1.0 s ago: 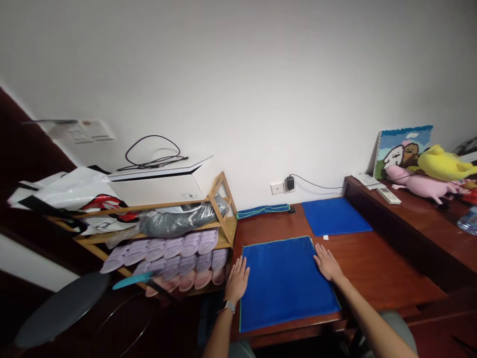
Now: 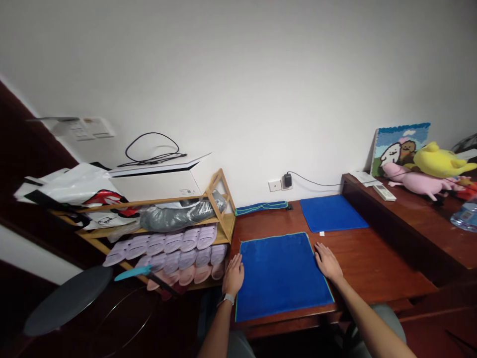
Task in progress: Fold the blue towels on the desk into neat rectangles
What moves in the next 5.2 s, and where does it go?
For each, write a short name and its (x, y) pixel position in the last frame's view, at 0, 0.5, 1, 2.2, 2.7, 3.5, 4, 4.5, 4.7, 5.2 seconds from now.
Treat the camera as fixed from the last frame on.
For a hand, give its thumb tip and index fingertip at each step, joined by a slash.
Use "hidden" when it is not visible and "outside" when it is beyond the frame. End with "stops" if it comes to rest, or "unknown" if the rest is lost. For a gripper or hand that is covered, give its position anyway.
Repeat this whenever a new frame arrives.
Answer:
left hand: (241, 263)/(243, 253) (241, 264)/(244, 254) (241, 264)/(245, 254) (241, 263)/(244, 254) (241, 263)/(244, 254) (243, 263)/(243, 254) (241, 262)/(244, 254) (268, 249)/(270, 240) (258, 250)/(256, 240) (261, 250)/(260, 239)
right hand: (316, 252)/(314, 245) (316, 252)/(314, 245) (317, 252)/(314, 245) (318, 252)/(315, 245) (318, 252)/(315, 245) (318, 252)/(315, 245) (318, 251)/(315, 244) (275, 247)/(275, 237) (292, 243)/(295, 233) (294, 246)/(295, 235)

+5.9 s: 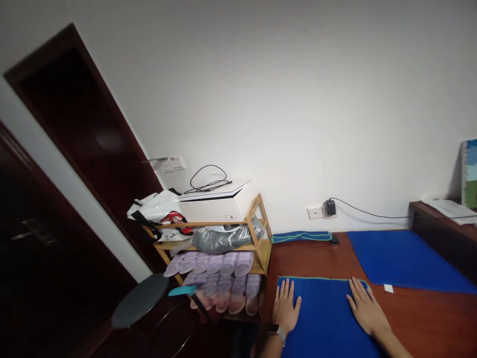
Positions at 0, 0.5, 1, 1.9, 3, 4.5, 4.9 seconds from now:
left hand: (298, 299)/(292, 282) (320, 304)/(317, 285) (297, 303)/(294, 287) (307, 331)/(304, 307) (328, 328)/(325, 306) (313, 309)/(311, 292) (299, 321)/(298, 301)
right hand: (347, 299)/(347, 283) (327, 305)/(325, 288) (352, 307)/(352, 291) (350, 335)/(350, 312) (340, 329)/(339, 307) (337, 313)/(336, 295) (362, 331)/(357, 306)

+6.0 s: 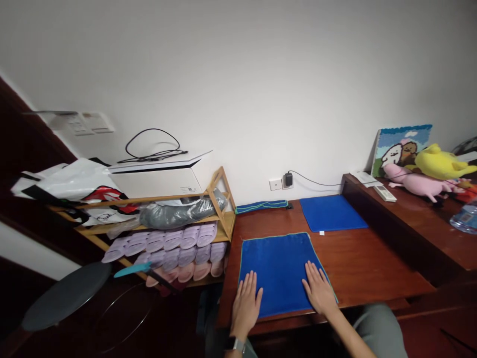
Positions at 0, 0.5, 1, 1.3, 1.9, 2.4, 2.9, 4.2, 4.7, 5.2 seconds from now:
left hand: (261, 289)/(258, 271) (248, 318)/(248, 302) (238, 329)/(243, 319) (246, 302)/(248, 293) (236, 277)/(246, 266) (255, 261)/(262, 254) (257, 247)/(261, 240) (255, 238)/(259, 234) (242, 245)/(244, 238) (235, 255)/(235, 246)
right hand: (302, 280)/(303, 264) (323, 298)/(315, 290) (331, 311)/(321, 302) (319, 282)/(311, 274) (324, 258)/(314, 255) (305, 255)/(296, 252) (292, 245)/(287, 242) (298, 236)/(293, 232) (313, 236)/(308, 232) (315, 246)/(311, 242)

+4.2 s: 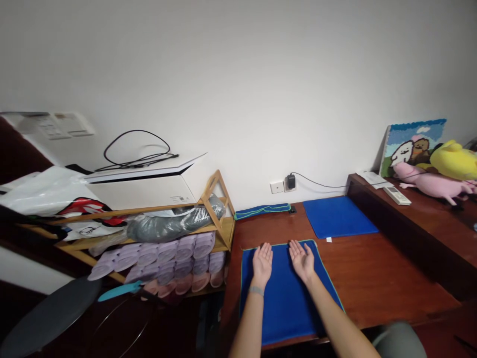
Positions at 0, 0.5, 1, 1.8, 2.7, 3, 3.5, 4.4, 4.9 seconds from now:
blue towel with green trim: (283, 291) (283, 291) (283, 291) (283, 291) (288, 289) (314, 306) (344, 236) (336, 215) (337, 219)
left hand: (258, 249)/(261, 243) (243, 258)/(245, 249) (235, 270)/(236, 259) (241, 310)/(243, 309) (228, 338)/(241, 321) (238, 294)/(242, 281) (296, 205)/(293, 205) (314, 235)/(318, 237) (259, 253)/(262, 250)
right hand: (304, 245)/(298, 240) (321, 246)/(315, 240) (324, 256)/(319, 252) (330, 292)/(330, 284) (362, 313)/(349, 305) (411, 282)/(388, 265) (399, 196)/(390, 198) (380, 230)/(373, 230) (355, 237)/(350, 234)

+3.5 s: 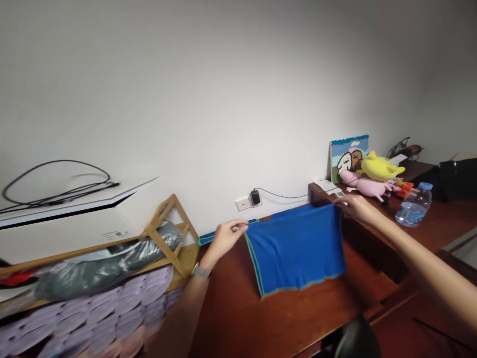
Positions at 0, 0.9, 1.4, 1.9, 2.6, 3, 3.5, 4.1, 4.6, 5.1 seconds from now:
blue towel with green trim: (297, 248) (302, 226) stops
blue towel with green trim: (208, 238) (208, 238) (208, 238) (208, 238) (205, 227) (165, 241) (133, 304) (237, 345) (260, 331) (256, 341)
left hand: (248, 225)/(248, 224) (282, 250)/(286, 251) (225, 282)/(229, 278) (210, 290)/(214, 283) stops
right hand: (336, 203)/(332, 206) (339, 234)/(334, 234) (319, 245)/(315, 242) (251, 234)/(249, 233) (245, 231)/(241, 226) (231, 213)/(221, 203) (207, 187)/(198, 127) (323, 255)/(323, 245) (309, 357)/(295, 334) (332, 315)/(321, 304)

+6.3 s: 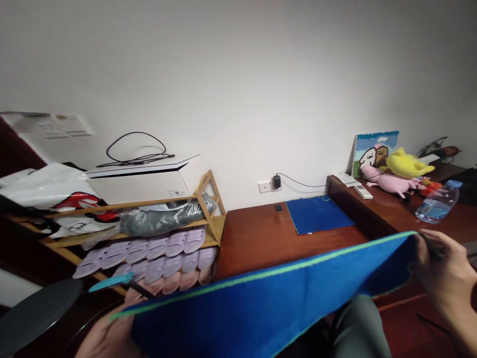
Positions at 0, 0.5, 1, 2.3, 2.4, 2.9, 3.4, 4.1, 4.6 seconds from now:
blue towel with green trim: (272, 308) (287, 285) stops
right hand: (414, 237)/(418, 229) (328, 224)/(326, 221) (318, 252)/(317, 243) (279, 246)/(278, 235) (273, 248)/(272, 238) (327, 246)/(329, 237) (275, 252)/(275, 241) (303, 248)/(303, 237) (325, 264)/(327, 252)

